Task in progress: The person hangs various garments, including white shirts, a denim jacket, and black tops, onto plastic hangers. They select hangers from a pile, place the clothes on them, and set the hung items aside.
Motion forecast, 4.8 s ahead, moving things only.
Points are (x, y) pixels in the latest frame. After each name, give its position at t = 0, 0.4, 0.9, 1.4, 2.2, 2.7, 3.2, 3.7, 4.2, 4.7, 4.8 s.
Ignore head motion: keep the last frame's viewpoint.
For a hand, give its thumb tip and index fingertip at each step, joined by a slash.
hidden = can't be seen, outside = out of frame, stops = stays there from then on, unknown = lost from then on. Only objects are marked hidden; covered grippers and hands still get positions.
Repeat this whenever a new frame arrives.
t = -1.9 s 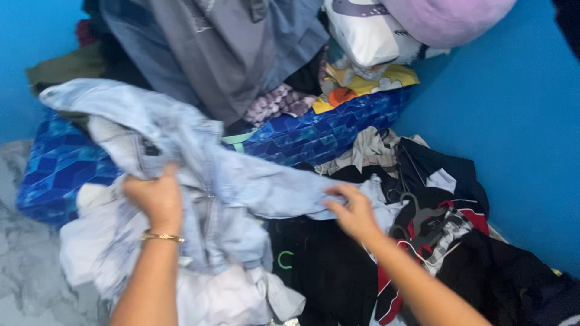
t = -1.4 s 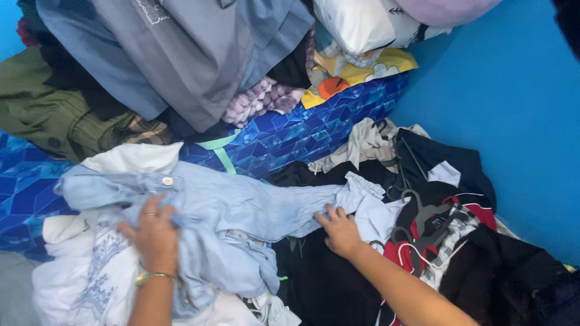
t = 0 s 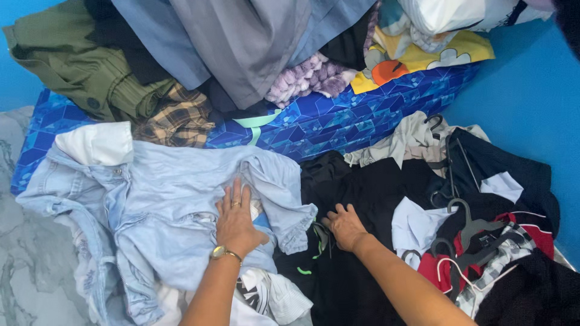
light blue denim jacket: (163, 206) (152, 222) stops
plain black top: (358, 267) (370, 273) (373, 278) (369, 283) (371, 254) (380, 276) (398, 278) (490, 276) (395, 268) (363, 284) (365, 290)
thin black hanger: (322, 237) (335, 241) (336, 234) (321, 250) (307, 256) (318, 257) (503, 206) (514, 203) (530, 199) (351, 235) (348, 230)
black T-shirt with white print: hidden hidden hidden hidden hidden hidden hidden hidden hidden (306, 280) (304, 292)
black satin dress: (324, 179) (324, 179) (324, 179) (324, 179) (324, 179) (324, 179) (352, 203) (451, 205) outside (324, 248) (316, 282)
white plastic hanger: hidden hidden hidden hidden hidden hidden (409, 170) (523, 153) outside (313, 178) (276, 146)
green plastic hanger: (305, 268) (305, 268) (330, 251) (321, 267) (300, 261) (315, 270) (493, 233) (563, 277) hidden (347, 285) (338, 301)
left hand: (265, 241)/(246, 189) (264, 240)/(245, 186) (264, 241)/(245, 187) (262, 241)/(242, 187) (258, 241)/(237, 188) (256, 239)/(237, 185) (263, 241)/(239, 188) (369, 206)/(371, 175) (426, 140)/(426, 91) (270, 229)/(258, 220) (244, 231)/(236, 220)
right hand: (341, 238)/(326, 223) (354, 244)/(339, 233) (360, 241)/(355, 234) (352, 253)/(343, 245) (331, 266)/(308, 241) (345, 269)/(328, 252) (446, 236)/(447, 215) outside (535, 226)/(511, 173) (377, 233)/(362, 220) (371, 238)/(359, 223)

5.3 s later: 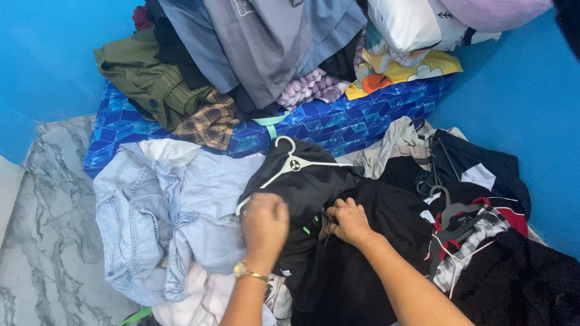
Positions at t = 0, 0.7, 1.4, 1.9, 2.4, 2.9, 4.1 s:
plain black top: (362, 272) (359, 261) (342, 258) (337, 255) (350, 282) (349, 292) (188, 202)
thin black hanger: (328, 225) (375, 189) (352, 211) (357, 195) (403, 133) (371, 160) (229, 237)
left hand: (283, 211)/(272, 198) (322, 254)/(332, 229) (268, 208)/(267, 197) (278, 219)/(282, 197) (343, 278)/(342, 243) (333, 301)/(323, 271) (204, 274)/(187, 239)
right hand: (329, 228)/(327, 211) (377, 159)/(381, 160) (352, 221)/(353, 214) (376, 201)/(373, 195) (429, 145)/(413, 149) (395, 165)/(391, 166) (306, 203)/(308, 185)

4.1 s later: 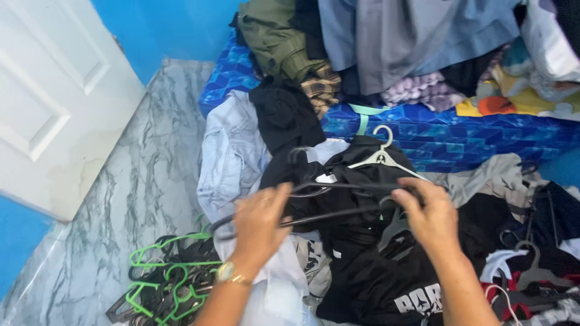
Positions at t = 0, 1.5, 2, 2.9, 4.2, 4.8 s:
thin black hanger: (326, 201) (200, 260) (200, 260) (200, 260) (200, 260) hidden
black T-shirt with white print: (399, 276) (422, 259) (428, 276) (380, 258) (378, 279) (293, 156)
grey plastic hanger: (394, 226) (444, 196) (441, 226) (372, 188) (194, 291) hidden
left hand: (285, 226)/(284, 191) (367, 196)/(369, 179) (373, 215)/(382, 208) (328, 173)/(350, 179) (348, 253)/(337, 217) (306, 167)/(297, 152)
right hand: (395, 200)/(403, 183) (448, 207)/(464, 203) (450, 232)/(457, 228) (392, 181)/(381, 190) (408, 241)/(409, 235) (413, 165)/(404, 166)

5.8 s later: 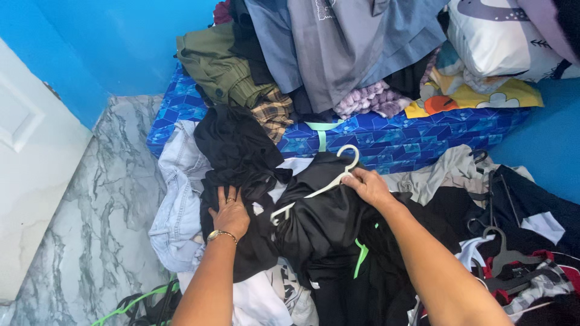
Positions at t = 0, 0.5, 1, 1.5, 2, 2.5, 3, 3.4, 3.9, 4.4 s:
black T-shirt with white print: (240, 222) (228, 206) stops
black satin dress: (322, 213) (365, 212) (351, 207) (377, 200) (294, 177) (316, 223) (333, 226) (333, 226) (333, 226) (334, 236)
white plastic hanger: (343, 178) (420, 161) (388, 175) (437, 128) (531, 179) (452, 169) (364, 166) (176, 248) outside (208, 316)
left hand: (240, 211)/(239, 189) (291, 194)/(277, 185) (370, 221)/(357, 209) (347, 209)/(337, 204) (123, 102)/(123, 106) (337, 214)/(328, 165) (316, 203)/(281, 166) (191, 286)/(163, 239) outside (286, 289)/(249, 214)
right hand: (344, 181)/(349, 174) (417, 163)/(419, 158) (376, 174)/(374, 175) (426, 136)/(425, 136) (525, 185)/(532, 188) (452, 180)/(450, 178) (360, 175)/(359, 177) (245, 282)/(228, 219) (247, 286)/(218, 243) (337, 202)/(331, 188)

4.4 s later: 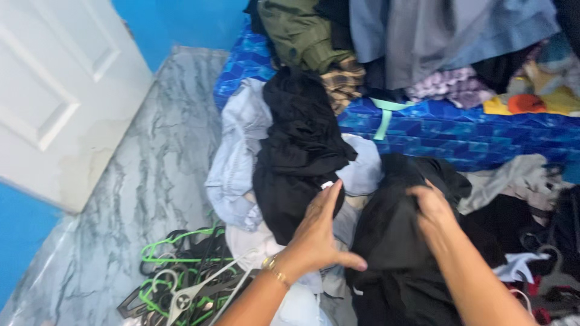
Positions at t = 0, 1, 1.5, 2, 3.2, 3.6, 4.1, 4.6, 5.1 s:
black satin dress: (403, 226) (318, 159) (313, 158) stops
green plastic hanger: hidden (417, 261) (447, 252) (523, 199) (474, 223) (511, 196) (375, 158) (197, 250) (269, 258)
black short-sleeved top: hidden (410, 290) (450, 296) (494, 260) (454, 278) (454, 277) (387, 236) stops
left hand: (357, 263)/(331, 185) (318, 184)/(317, 145) (436, 259)/(422, 238) (431, 200)/(417, 188) (398, 212)/(394, 204) (414, 226)/(414, 209) (378, 168)/(386, 153) (168, 259)/(162, 240) (203, 302)/(207, 301)
right hand: (410, 194)/(405, 179) (425, 244)/(420, 227) (463, 245)/(457, 231) (555, 209)/(561, 197) (477, 232)/(486, 225) (530, 220)/(527, 213) (399, 234)/(428, 182) (289, 261)/(260, 218) (265, 265)/(255, 246)

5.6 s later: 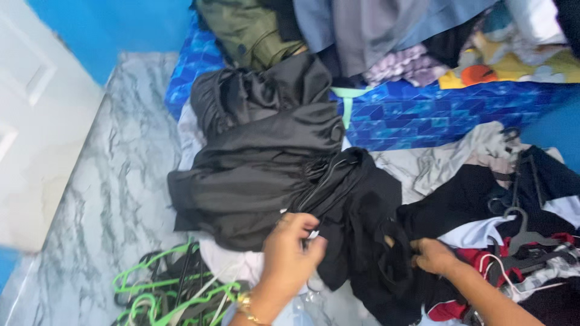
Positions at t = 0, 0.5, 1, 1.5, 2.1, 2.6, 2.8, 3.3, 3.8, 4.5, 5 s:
black short-sleeved top: (376, 249) (367, 186) (289, 134) (279, 122) (285, 110) (285, 110) (285, 110) (285, 110) hidden hidden hidden
black top with white label: hidden hidden (361, 218) (373, 220) (467, 218) (417, 242) (413, 238) (387, 238) (279, 117) stops
wide black plastic hanger: hidden hidden hidden (371, 174) (473, 157) (451, 195) (449, 192) (500, 118) (375, 156) (149, 307) hidden
left hand: (319, 243)/(311, 224) (342, 172)/(324, 148) (308, 107)/(270, 53) (301, 163)/(289, 129) (349, 161)/(342, 127) (355, 178)/(358, 168) (347, 173)/(348, 168) (380, 184)/(389, 177) (288, 160)/(316, 112) outside/(135, 305) (387, 212)/(387, 186)
right hand: (405, 260)/(401, 240) (409, 139)/(399, 136) (357, 182)/(354, 166) (367, 187)/(368, 170) (485, 176)/(502, 163) (451, 202)/(452, 208) (458, 201)/(461, 210) (527, 153)/(497, 157) (378, 160)/(369, 173) (220, 273)/(205, 259) (421, 229)/(418, 223)

